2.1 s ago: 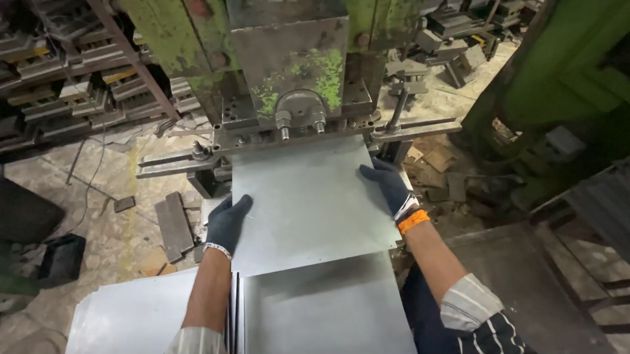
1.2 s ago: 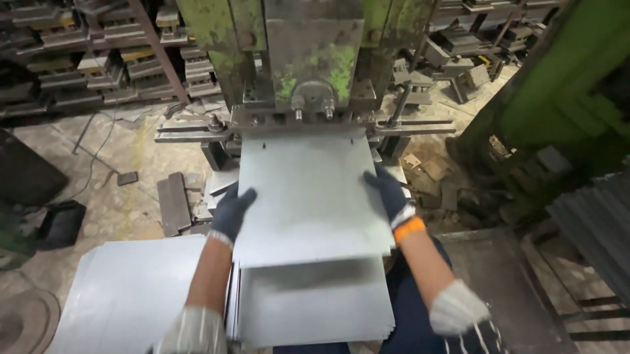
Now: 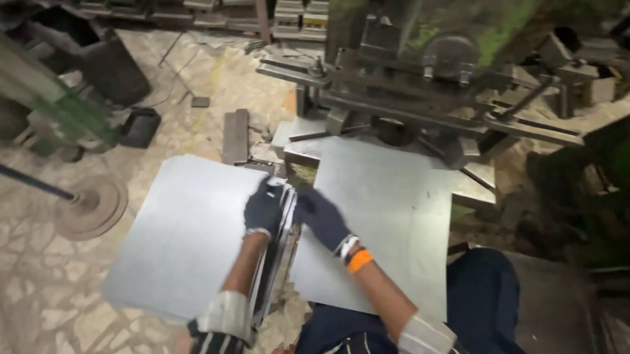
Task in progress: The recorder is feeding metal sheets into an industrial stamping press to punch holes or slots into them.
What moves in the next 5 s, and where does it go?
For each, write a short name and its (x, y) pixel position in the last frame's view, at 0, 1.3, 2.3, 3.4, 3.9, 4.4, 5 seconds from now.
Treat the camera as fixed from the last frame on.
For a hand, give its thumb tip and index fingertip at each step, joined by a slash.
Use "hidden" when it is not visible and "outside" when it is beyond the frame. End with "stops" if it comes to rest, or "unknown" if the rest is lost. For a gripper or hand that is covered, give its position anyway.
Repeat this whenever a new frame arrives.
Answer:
grey metal sheet: (192, 238) (312, 215) (410, 153) (410, 150) (408, 149) (402, 152) (394, 175)
left hand: (280, 183)/(271, 177) (241, 216)/(249, 210) (353, 128)/(353, 123) (371, 122)/(357, 118) (369, 120)/(351, 118) (367, 121)/(349, 120) (363, 156)/(335, 145)
right hand: (292, 210)/(300, 188) (386, 215)/(388, 202) (470, 141)/(479, 134) (471, 137)/(479, 130) (472, 136)/(479, 130) (467, 134)/(471, 129) (454, 177)/(465, 163)

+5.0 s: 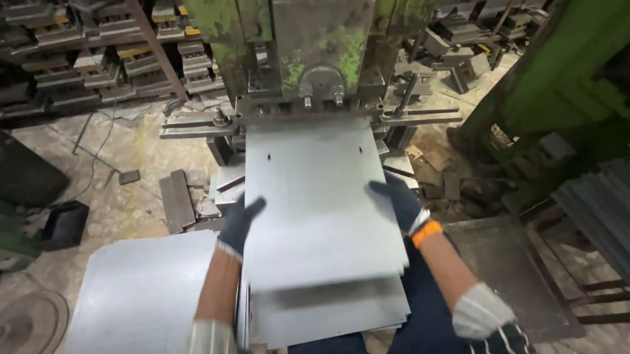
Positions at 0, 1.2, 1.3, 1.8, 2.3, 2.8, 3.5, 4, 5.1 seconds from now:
grey metal sheet: (320, 199) (312, 244) stops
grey metal sheet: (146, 295) (146, 295) (146, 295) (125, 320) (249, 247) (310, 182) (309, 164) (314, 165) (313, 201)
left hand: (278, 194)/(254, 189) (85, 257)/(53, 249) (83, 281)/(39, 274) (147, 304)/(111, 306) (196, 286)/(192, 272) (263, 190)/(253, 184) (261, 166)/(250, 164) (261, 166)/(251, 165) (260, 204)/(253, 198)
right hand: (366, 187)/(373, 170) (200, 283)/(215, 277) (207, 278)/(219, 274) (199, 297)/(207, 297) (331, 229)/(324, 219) (363, 160)/(368, 154) (359, 139)/(364, 135) (359, 138)/(365, 134) (365, 167)/(371, 159)

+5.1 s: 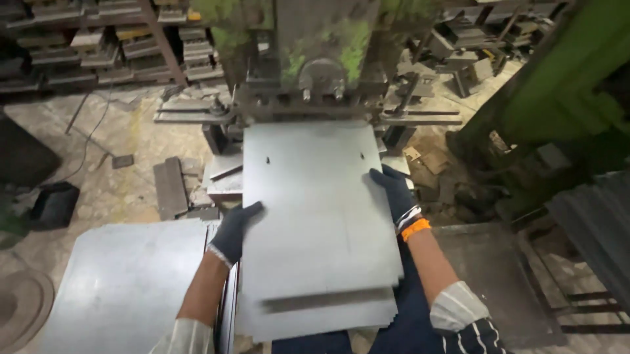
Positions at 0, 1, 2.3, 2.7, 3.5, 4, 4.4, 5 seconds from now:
grey metal sheet: (317, 205) (304, 284) (304, 284) (304, 284) (304, 284) (304, 284) (304, 284) hidden
grey metal sheet: (133, 285) (133, 285) (287, 222) (304, 187) (305, 174) (302, 174) (300, 180) (299, 252)
left hand: (261, 204)/(253, 197) outside (230, 233)/(225, 223) (252, 180)/(241, 176) (249, 154)/(241, 154) (250, 152)/(240, 153) (255, 158)/(243, 158) (223, 225)/(215, 218)
right hand: (372, 172)/(378, 163) (191, 282)/(190, 278) (345, 205)/(358, 194) (352, 170)/(362, 155) (350, 146)/(357, 139) (351, 148)/(357, 140) (348, 154)/(356, 142) (362, 213)/(368, 215)

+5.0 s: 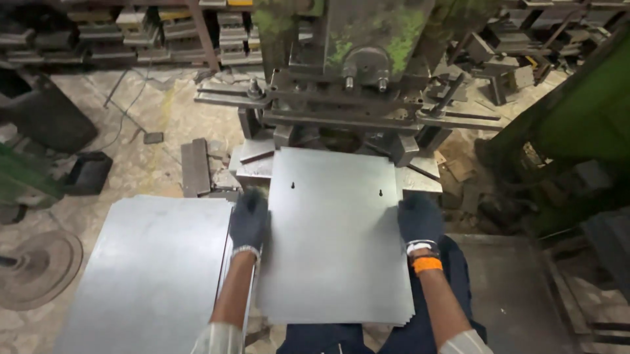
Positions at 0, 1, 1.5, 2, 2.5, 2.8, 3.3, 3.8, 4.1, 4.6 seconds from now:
grey metal sheet: (337, 234) (348, 253) stops
grey metal sheet: (153, 273) (153, 273) (153, 273) (147, 288) (188, 264) (283, 232) (341, 177) (345, 157) stops
left hand: (268, 198)/(258, 192) (173, 266)/(150, 259) (46, 244)/outside (187, 254)/(161, 246) (124, 247)/(110, 242) (218, 247)/(218, 242) (292, 176)/(282, 172) (302, 135)/(287, 134) stops
right hand: (401, 203)/(406, 206) (207, 279)/(211, 281) (202, 273)/(203, 277) (227, 300)/(226, 285) (234, 231)/(244, 223) (339, 222)/(346, 201) (395, 169)/(404, 160) (396, 135)/(401, 130) stops

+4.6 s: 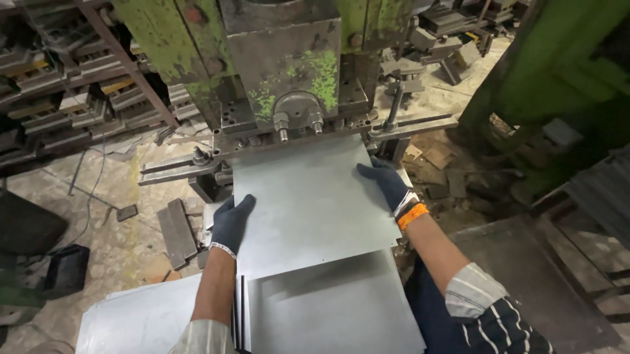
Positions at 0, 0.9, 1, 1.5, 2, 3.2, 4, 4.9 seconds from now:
grey metal sheet: (310, 202) (315, 210) (315, 226) (309, 308) (291, 300) (314, 328) stops
grey metal sheet: (140, 320) (140, 320) (140, 320) (140, 320) (140, 320) outside (308, 224) (307, 200)
left hand: (253, 196)/(242, 196) (262, 197)/(245, 196) (266, 220)/(247, 216) (251, 276)/(240, 270) (256, 258)/(231, 250) (143, 353)/(116, 353) (262, 229)/(245, 227) (254, 191)/(244, 194)
right hand: (354, 167)/(359, 158) (351, 176)/(361, 160) (354, 194)/(367, 178) (363, 246)/(377, 230) (340, 243)/(368, 224) (202, 334)/(211, 316) (361, 196)/(367, 180) (352, 159)/(358, 152)

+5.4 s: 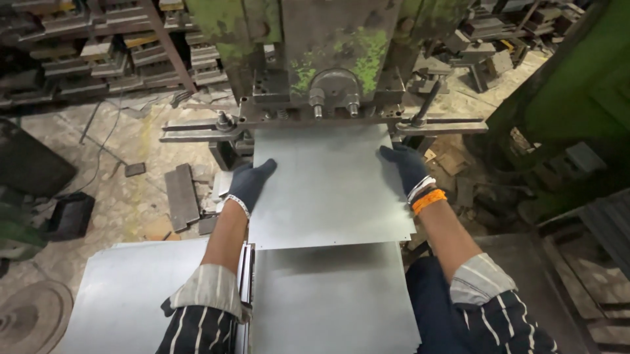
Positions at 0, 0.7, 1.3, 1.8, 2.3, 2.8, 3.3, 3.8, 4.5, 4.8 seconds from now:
grey metal sheet: (327, 183) (330, 208) (332, 253) stops
grey metal sheet: (143, 297) (143, 297) (143, 297) (143, 297) (143, 297) (129, 342) (222, 283) (328, 220) (318, 183) (323, 179)
left hand: (275, 163)/(265, 167) (276, 205)/(261, 197) (237, 250)/(213, 231) (181, 279)/(168, 265) (94, 273)/(66, 263) (151, 308)/(121, 306) (150, 301)/(161, 289) (285, 221)/(263, 217) (267, 167)/(258, 168) (270, 163)/(262, 165)
right hand: (383, 150)/(389, 145) (372, 188)/(387, 182) (277, 259)/(282, 219) (231, 290)/(227, 255) (195, 285)/(200, 252) (214, 310)/(217, 310) (293, 247)/(290, 234) (385, 201)/(394, 183) (374, 158)/(381, 147) (372, 154)/(379, 145)

